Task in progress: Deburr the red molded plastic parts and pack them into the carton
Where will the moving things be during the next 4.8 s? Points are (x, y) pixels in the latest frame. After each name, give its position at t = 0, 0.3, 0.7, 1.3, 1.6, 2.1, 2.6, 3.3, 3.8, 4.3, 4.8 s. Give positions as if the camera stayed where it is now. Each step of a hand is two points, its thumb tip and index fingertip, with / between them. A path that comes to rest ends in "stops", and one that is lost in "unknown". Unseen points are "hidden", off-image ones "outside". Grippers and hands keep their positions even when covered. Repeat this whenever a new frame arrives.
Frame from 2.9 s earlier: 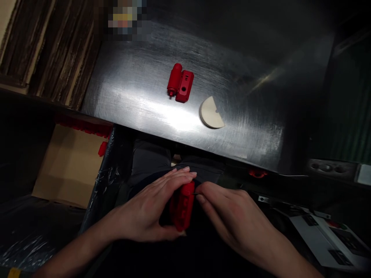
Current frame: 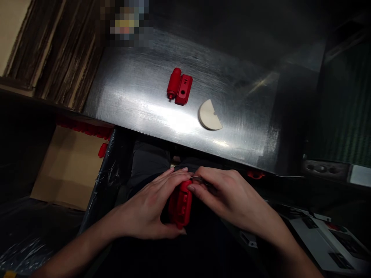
red molded plastic part: (182, 205) (181, 204) (178, 200) (172, 189) (156, 154) (159, 122) (161, 123) (159, 123) (162, 123) (162, 123) (165, 130)
slim metal utility knife: (199, 180) (201, 180) (227, 152) (240, 122) (240, 132) stops
beige half-round pad: (209, 117) (209, 117) (209, 117) (209, 117) (208, 115) (208, 118) (182, 133) (179, 138) (185, 130) (194, 133) (205, 124)
left hand: (184, 232)/(192, 175) (183, 232)/(192, 174) (179, 231)/(187, 172) (174, 222)/(175, 164) (152, 170)/(153, 129) (159, 128)/(150, 110) (171, 134)/(150, 113) (173, 135)/(150, 114) (170, 134)/(151, 113) (167, 133)/(151, 113) (174, 145)/(154, 112)
right hand: (191, 184)/(199, 193) (197, 183)/(207, 194) (221, 153)/(215, 154) (238, 125)/(239, 114) (213, 124)/(218, 116) (204, 126)/(203, 132) (183, 142)/(181, 143) (181, 146)/(178, 145) (183, 144)/(180, 144) (187, 142)/(185, 145) (204, 126)/(209, 133)

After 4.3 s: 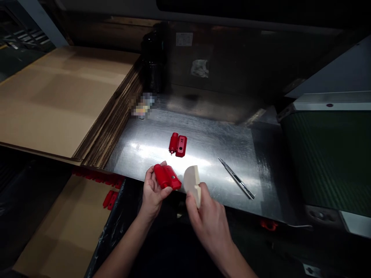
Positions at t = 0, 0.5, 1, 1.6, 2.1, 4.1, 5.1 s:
red molded plastic part: (166, 177) (169, 183) (185, 202) (171, 217) (161, 206) (89, 200) hidden
beige half-round pad: (192, 184) (202, 172) (204, 170) stops
orange air blow gun: (268, 225) (268, 225) (268, 225) (273, 229) (259, 256) hidden (286, 258)
left hand: (170, 186)/(157, 167) (176, 198)/(160, 168) (192, 227)/(179, 176) (173, 238)/(170, 201) (158, 202)/(162, 197) (82, 197)/(87, 195) unknown
right hand: (188, 194)/(186, 196) (201, 176)/(207, 181) (229, 229)/(230, 239) (253, 216)/(252, 220) (248, 259)/(237, 241) unknown

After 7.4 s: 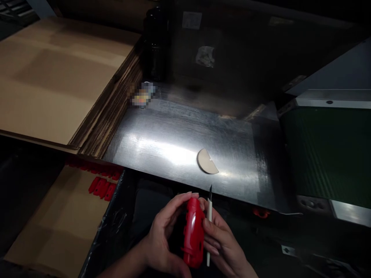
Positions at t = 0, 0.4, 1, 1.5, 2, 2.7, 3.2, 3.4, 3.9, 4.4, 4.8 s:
red molded plastic part: (194, 232) (187, 244) (188, 272) (189, 275) (189, 277) outside stops
slim metal utility knife: (209, 225) (221, 210) (201, 241) (197, 246) hidden hidden (199, 252) hidden hidden hidden hidden
left hand: outside/(188, 197) outside/(187, 208) outside/(190, 224) outside/(193, 232) outside/(193, 231) outside/(196, 237) outside/(195, 235) outside/(195, 234) outside/(197, 237) stops
right hand: (202, 217)/(198, 207) (216, 208)/(208, 205) (201, 241)/(199, 257) (196, 244)/(201, 267) (196, 247)/(202, 268) (196, 252)/outside (198, 250)/outside (196, 248)/(202, 276) (196, 250)/(202, 277) (197, 252)/(201, 275) (201, 253)/(206, 277)

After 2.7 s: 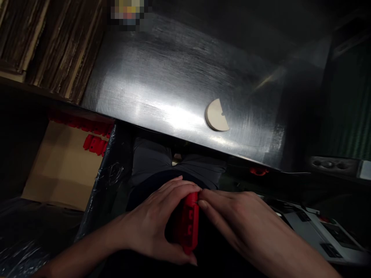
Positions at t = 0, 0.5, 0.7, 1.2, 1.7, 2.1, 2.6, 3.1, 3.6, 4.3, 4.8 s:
red molded plastic part: (188, 222) (188, 221) (188, 222) (190, 222) (190, 222) (191, 222) (193, 224) (193, 224) (194, 225) (195, 216) (194, 192)
slim metal utility knife: hidden (199, 201) hidden hidden hidden hidden hidden hidden hidden (224, 178) (253, 121)
right hand: (198, 203)/(203, 225) (201, 201)/(205, 224) (199, 199)/(203, 222) (199, 201)/(202, 223) (200, 203)/(201, 221) (204, 203)/(207, 223) (203, 205)/(203, 221) (206, 205)/(202, 217) (205, 208)/(202, 222) (218, 176)/(228, 201) (252, 123)/(253, 114)

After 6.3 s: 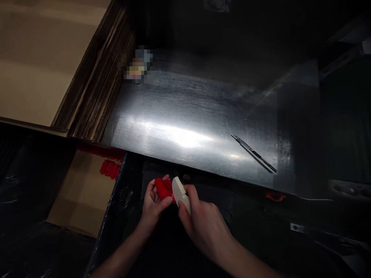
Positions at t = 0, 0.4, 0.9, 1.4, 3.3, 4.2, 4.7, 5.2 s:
red molded plastic part: (165, 189) (164, 190) (164, 190) (162, 188) (177, 187) (173, 190) (170, 190) (157, 180)
beige half-round pad: (181, 194) (179, 190) (180, 196) (178, 192) (214, 143) stops
orange air blow gun: (275, 196) (275, 196) (275, 196) (275, 196) hidden (220, 221) (211, 212) (212, 233)
left hand: (171, 194)/(162, 180) (171, 194)/(162, 182) (168, 193)/(162, 181) (170, 196)/(161, 181) (180, 202)/(180, 173) (175, 203)/(179, 176) (172, 201)/(176, 177) (154, 173)/(159, 174)
right hand: (182, 197)/(180, 189) (182, 200)/(181, 195) (182, 203)/(181, 198) (180, 204)/(178, 198) unknown

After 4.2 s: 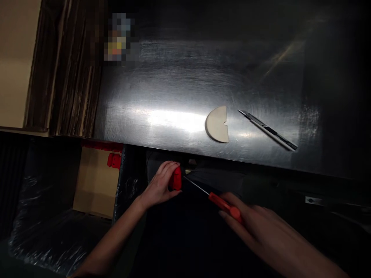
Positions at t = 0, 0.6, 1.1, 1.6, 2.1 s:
red molded plastic part: (177, 178) (174, 178) (160, 169) (161, 178) (171, 184)
orange air blow gun: (227, 208) (218, 199) (219, 221) (248, 217) (318, 201)
left hand: (180, 191)/(181, 164) (176, 189)/(179, 166) (155, 163)/(162, 163) (154, 170)/(169, 170) (156, 184)/(179, 169)
right hand: (221, 211)/(219, 213) (212, 203)/(213, 207) (212, 222)/(209, 214) (235, 222)/(227, 204) (304, 196)/(305, 188)

